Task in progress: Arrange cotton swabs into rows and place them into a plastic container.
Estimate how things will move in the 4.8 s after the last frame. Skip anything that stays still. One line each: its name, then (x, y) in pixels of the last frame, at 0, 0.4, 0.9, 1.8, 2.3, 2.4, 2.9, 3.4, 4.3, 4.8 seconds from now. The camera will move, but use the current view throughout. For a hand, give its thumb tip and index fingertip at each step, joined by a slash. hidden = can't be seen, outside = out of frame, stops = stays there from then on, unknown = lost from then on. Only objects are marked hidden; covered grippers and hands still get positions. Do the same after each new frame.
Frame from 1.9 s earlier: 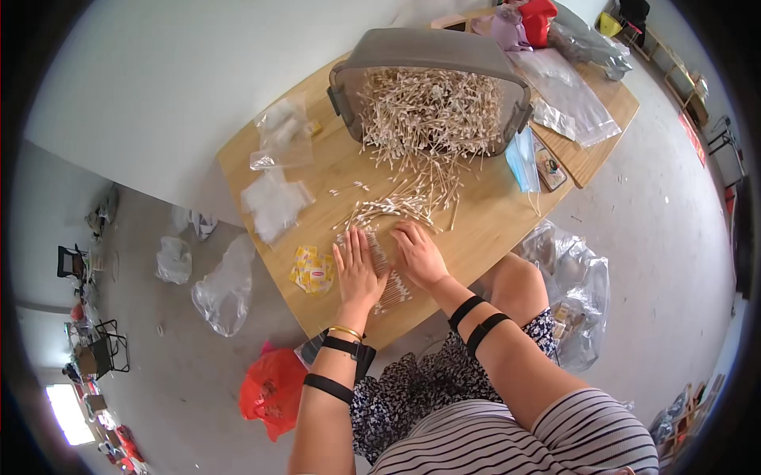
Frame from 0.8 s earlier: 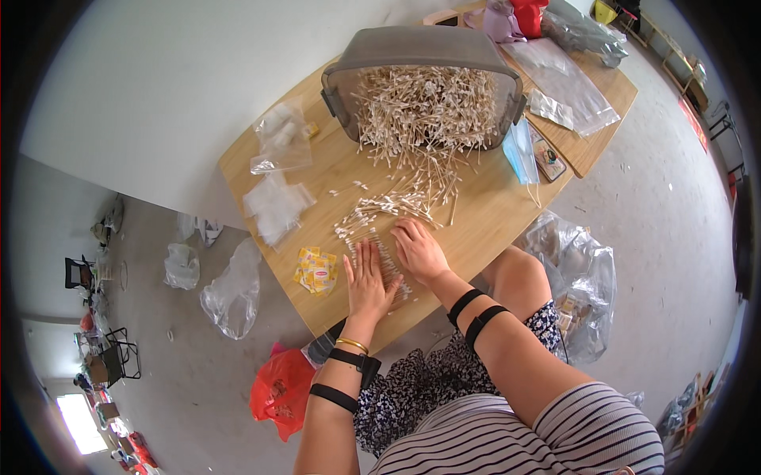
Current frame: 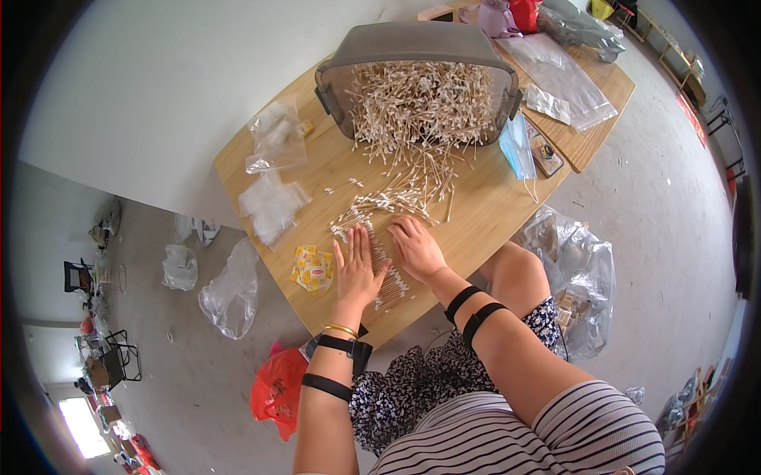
right hand: (396, 242)/(392, 228) (397, 245)/(392, 228) (398, 242)/(392, 227) (398, 241)/(392, 226) (383, 244)/(376, 229) (375, 241)/(369, 224) (416, 267)/(407, 249) (424, 258)/(415, 246) (381, 255)/(380, 252) (427, 262)/(427, 256)

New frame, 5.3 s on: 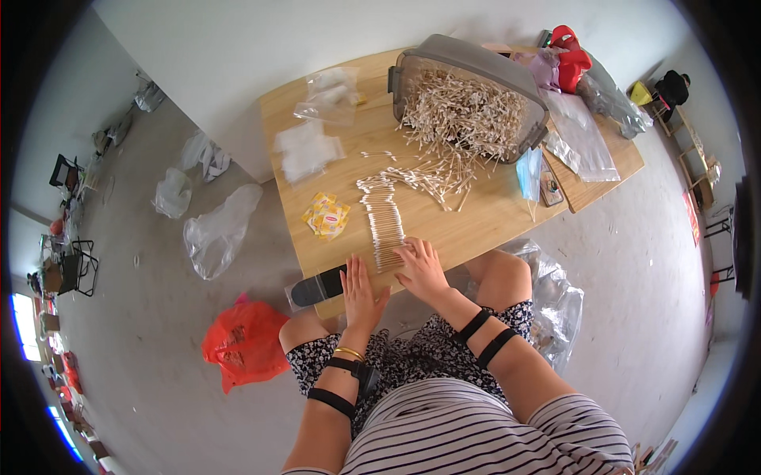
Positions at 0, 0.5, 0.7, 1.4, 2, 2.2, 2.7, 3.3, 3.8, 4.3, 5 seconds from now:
left hand: (388, 288)/(360, 257) (391, 288)/(366, 258) (398, 283)/(380, 252) (401, 283)/(383, 253) (399, 287)/(382, 257) (399, 288)/(382, 259) unknown
right hand: (400, 274)/(397, 251) (395, 267)/(394, 245) (396, 267)/(394, 245) (400, 259)/(390, 249) (405, 280)/(406, 247) (398, 268)/(397, 242) (393, 261)/(390, 251) (393, 284)/(401, 245) (386, 283)/(397, 247) (384, 285)/(395, 247) unknown

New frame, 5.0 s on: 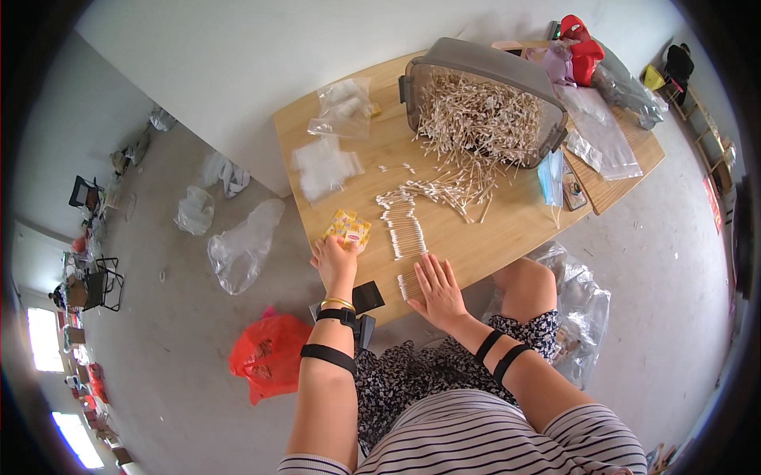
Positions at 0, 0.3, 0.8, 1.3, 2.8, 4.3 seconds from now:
small clear plastic pouch: (316, 311) (316, 311) (316, 311) (316, 311) hidden (335, 309)
yellow paper label: (351, 236) (349, 245) (363, 295) hidden hidden (340, 306)
bunch of cotton swabs: (409, 285) (408, 286) (376, 290) (377, 293) (356, 299) (346, 304)
left hand: (354, 244)/(341, 241) (347, 245)/(340, 245) (357, 292)/(356, 289) (374, 284)/(367, 280) (351, 300)/(346, 305) (321, 299)/(333, 303)

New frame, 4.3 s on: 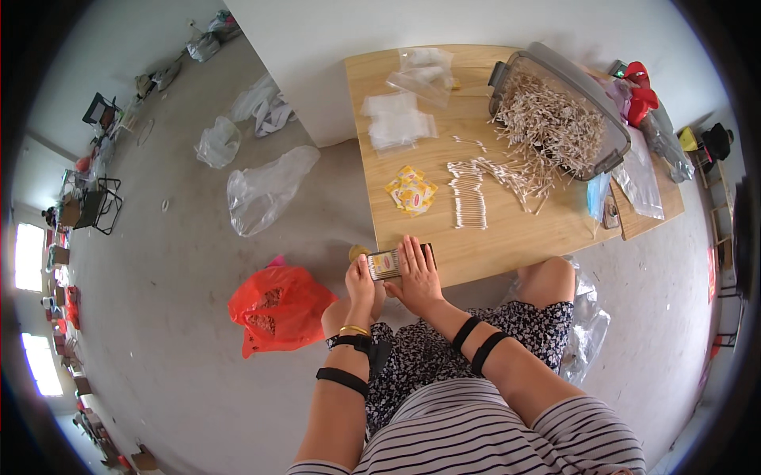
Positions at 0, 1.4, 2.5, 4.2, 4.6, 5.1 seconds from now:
bunch of cotton swabs: (470, 210) (467, 211) (467, 224) (460, 242) (458, 243) (425, 258)
left hand: (361, 253)/(369, 262) (457, 275)/(442, 245) (470, 257)/(460, 223) (469, 261)/(442, 228) (459, 261)/(430, 230) (353, 258)/(337, 256)
right hand: (384, 284)/(402, 243) (466, 225)/(467, 210) (472, 219)/(468, 209) (455, 260)/(471, 224) (451, 260)/(466, 224) (422, 271)/(431, 235)

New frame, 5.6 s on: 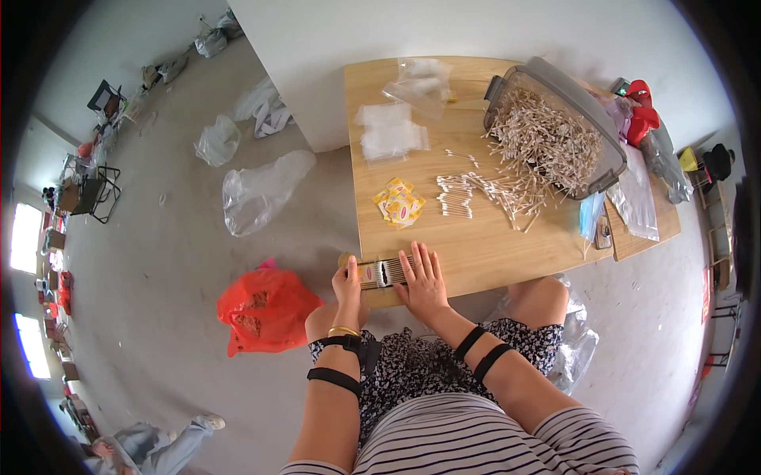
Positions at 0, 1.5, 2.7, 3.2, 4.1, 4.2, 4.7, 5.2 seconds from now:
bunch of cotton swabs: (455, 203) (457, 205) (452, 207) (451, 229) (452, 231) (452, 231) (441, 237) (396, 271)
left hand: (351, 255)/(358, 271) (331, 273)/(329, 270) (388, 284)/(379, 272) (451, 254)/(436, 221) (455, 248)/(436, 218) (456, 248)/(439, 220) (359, 248)/(346, 235) (347, 256)/(351, 274)
right hand: (395, 286)/(403, 250) (453, 223)/(461, 202) (461, 206)/(455, 201) (459, 237)/(455, 218) (439, 251)/(453, 217) (440, 251)/(452, 218) (433, 258)/(448, 222) (400, 284)/(406, 250)

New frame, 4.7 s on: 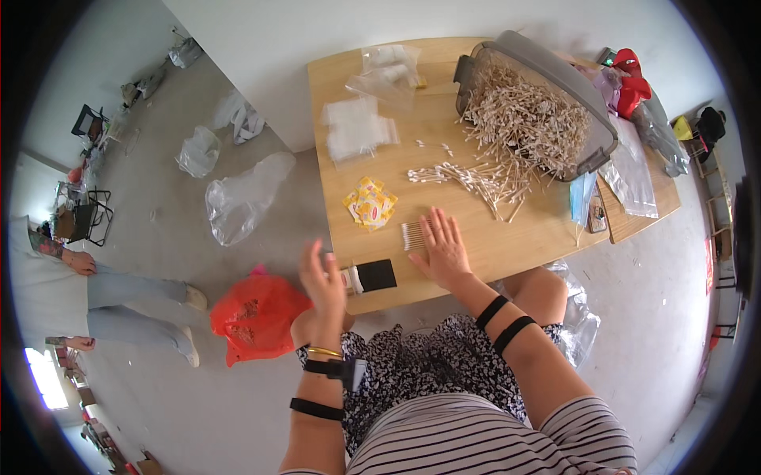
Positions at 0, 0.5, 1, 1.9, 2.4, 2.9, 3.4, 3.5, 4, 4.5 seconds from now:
small clear plastic pouch: (350, 280) (342, 280) (345, 279) (346, 277) (342, 277) (328, 280) (339, 284) stops
bunch of cotton swabs: (415, 236) (372, 273) (363, 275) (356, 275) hidden hidden hidden hidden hidden hidden
bunch of cotton swabs: (427, 175) (427, 175) (427, 175) (427, 175) (427, 175) (427, 175) (419, 183) (413, 197) (423, 249) (426, 234)
left hand: (331, 255)/(318, 242) (324, 261)/(331, 278) (322, 260)/(336, 270) (324, 262)/(329, 266) (333, 274)/(332, 272) (305, 283)/(303, 279) (338, 293)/(323, 281) (369, 291)/(352, 274) (425, 274)/(410, 239) (422, 258)/(408, 228)
right hand: (411, 255)/(425, 216) (380, 286)/(381, 250) (358, 294)/(367, 256) (351, 298)/(364, 257) (372, 296)/(368, 264) (407, 231)/(407, 210) (425, 179)/(421, 173) (418, 197)/(416, 192) (433, 253)/(427, 235) (475, 274)/(470, 261)

